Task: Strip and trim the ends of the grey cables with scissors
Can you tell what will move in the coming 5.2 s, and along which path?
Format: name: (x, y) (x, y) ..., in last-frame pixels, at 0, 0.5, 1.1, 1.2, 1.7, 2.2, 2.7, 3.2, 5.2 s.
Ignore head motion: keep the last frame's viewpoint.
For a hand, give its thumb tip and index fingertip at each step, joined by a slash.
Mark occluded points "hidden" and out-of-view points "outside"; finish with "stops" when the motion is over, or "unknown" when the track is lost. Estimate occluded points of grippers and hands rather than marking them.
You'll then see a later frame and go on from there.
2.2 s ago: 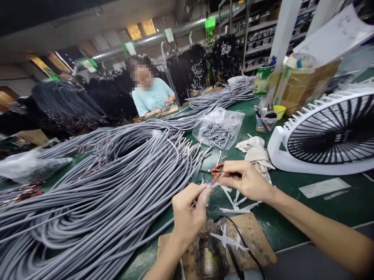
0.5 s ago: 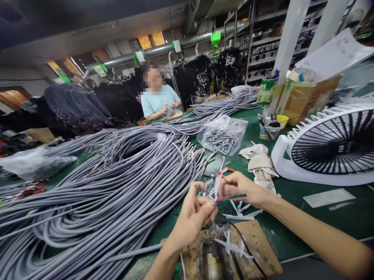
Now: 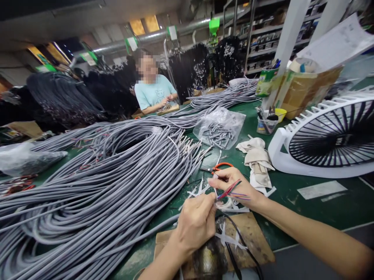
orange-handled scissors: (217, 169) (218, 170) (223, 164) (219, 170) (221, 191) (229, 180) (228, 176) (229, 168) (228, 172)
grey cable: (214, 200) (200, 185) (189, 180) (182, 186) (196, 198) (201, 184) (201, 187) (202, 189) outside
left hand: (212, 205)/(222, 201) (203, 183)/(195, 175) (192, 182)/(193, 175) (187, 185)/(188, 185) (199, 197)/(206, 212) (208, 185)/(209, 198) (201, 181)/(202, 176) (202, 191)/(202, 189) outside
right hand: (206, 182)/(221, 188) (219, 179)/(220, 180) (226, 171)/(224, 169) (217, 178)/(218, 174) (213, 199)/(224, 197) (212, 186)/(219, 182) (210, 182)/(221, 182) (215, 176)/(223, 178) (219, 188)/(216, 191)

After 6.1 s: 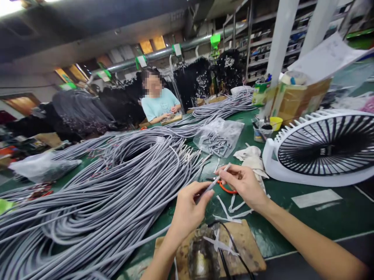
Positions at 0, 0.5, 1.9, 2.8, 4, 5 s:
grey cable: (209, 187) (207, 188) (207, 187) (206, 189) (201, 188) (201, 189)
left hand: (214, 191)/(217, 186) (209, 192)/(212, 184) (206, 194)/(209, 182) (205, 195)/(208, 185) (203, 191)/(205, 185) (203, 192)/(204, 185)
right hand: (220, 172)/(219, 177) (217, 171)/(218, 175) (213, 184)/(215, 194) (214, 189)/(214, 194) (211, 188)/(212, 193) (213, 188)/(213, 191)

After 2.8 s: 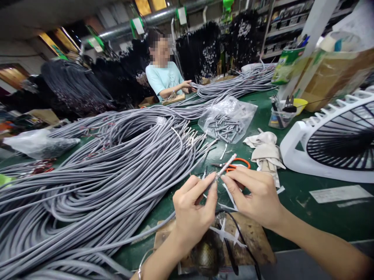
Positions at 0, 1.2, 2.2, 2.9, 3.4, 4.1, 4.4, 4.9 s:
grey cable: (215, 179) (209, 177) (209, 178) (206, 180) (207, 176) (212, 180) (210, 179) (211, 182)
left hand: (214, 185)/(218, 174) (212, 181)/(214, 174) (211, 182)/(214, 174) (208, 181)/(212, 174) (207, 179)/(210, 171) (212, 183)/(216, 176) (211, 182)/(213, 176) (210, 184)/(213, 179)
right hand: (225, 179)/(225, 184) (222, 178)/(222, 183) (224, 178)/(223, 181) (226, 198)/(221, 202) (222, 178)/(222, 179) (221, 181)/(219, 185) (220, 179)/(219, 184) (219, 188)/(217, 189)

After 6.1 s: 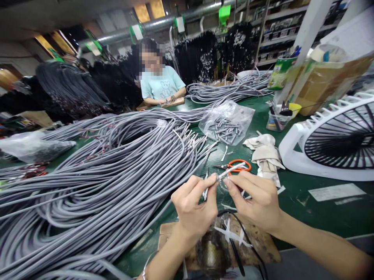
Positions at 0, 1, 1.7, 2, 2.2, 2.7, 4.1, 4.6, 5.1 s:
grey cable: (216, 180) (206, 172) (214, 179) (208, 173) (211, 174) (216, 179) (216, 179) (210, 175) (211, 176)
left hand: (213, 183)/(218, 177) (211, 172)/(213, 170) (214, 180)/(219, 178) (213, 173)/(215, 172) (215, 176)/(216, 173) (215, 181)/(221, 179) (216, 183)/(218, 176) (213, 175)/(218, 181) (215, 178)/(218, 183)
right hand: (227, 181)/(225, 184) (231, 174)/(228, 177) (227, 194)/(224, 198) (229, 178)/(226, 180) (226, 177)/(223, 177) (226, 182)/(223, 184) (225, 182)/(222, 187) (227, 176)/(224, 177) (232, 188)/(229, 190)

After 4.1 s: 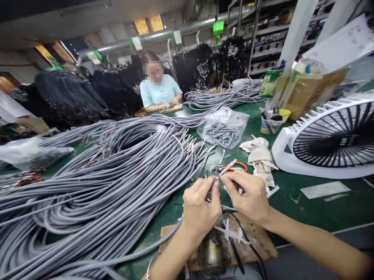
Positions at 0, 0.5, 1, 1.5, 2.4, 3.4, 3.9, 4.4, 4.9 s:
grey cable: (215, 179) (210, 175) (210, 176) (213, 177) (201, 173) (217, 182) (215, 177) (203, 174) (196, 168)
left hand: (215, 182)/(217, 176) (212, 175)/(217, 181) (214, 177)/(217, 183) (216, 180)/(218, 176) (204, 169)/(210, 175) (216, 178)/(216, 194) (221, 177)/(219, 183) (208, 173)/(208, 175) (202, 167)/(201, 162)
right hand: (223, 181)/(221, 186) (225, 176)/(222, 177) (230, 185)/(227, 188) (223, 177)/(221, 181) (225, 181)/(219, 180) (221, 181)/(214, 174) (218, 177)/(222, 177) (207, 177)/(210, 180) (215, 165)/(215, 162)

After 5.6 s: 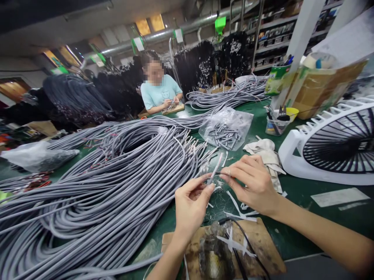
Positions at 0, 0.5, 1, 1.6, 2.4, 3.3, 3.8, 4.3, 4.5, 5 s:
thin dark pick tool: hidden hidden hidden (234, 181) (240, 211) hidden hidden hidden (238, 202) (241, 198)
left hand: (215, 185)/(213, 175) (217, 188)/(217, 178) (212, 180)/(208, 171) (221, 185)/(219, 177) (217, 181)/(220, 181) (218, 185)/(213, 180) (218, 186)/(218, 182) (207, 178)/(207, 169) (210, 181)/(208, 170) (211, 182)/(210, 172)
right hand: (223, 175)/(222, 176) (218, 178)/(218, 183) (237, 163)/(239, 153) (221, 180)/(220, 187) (221, 192)/(217, 196) (225, 177)/(227, 178) (223, 180)/(226, 183) (219, 215)/(226, 212) (223, 185)/(225, 175) (221, 185)/(219, 189)

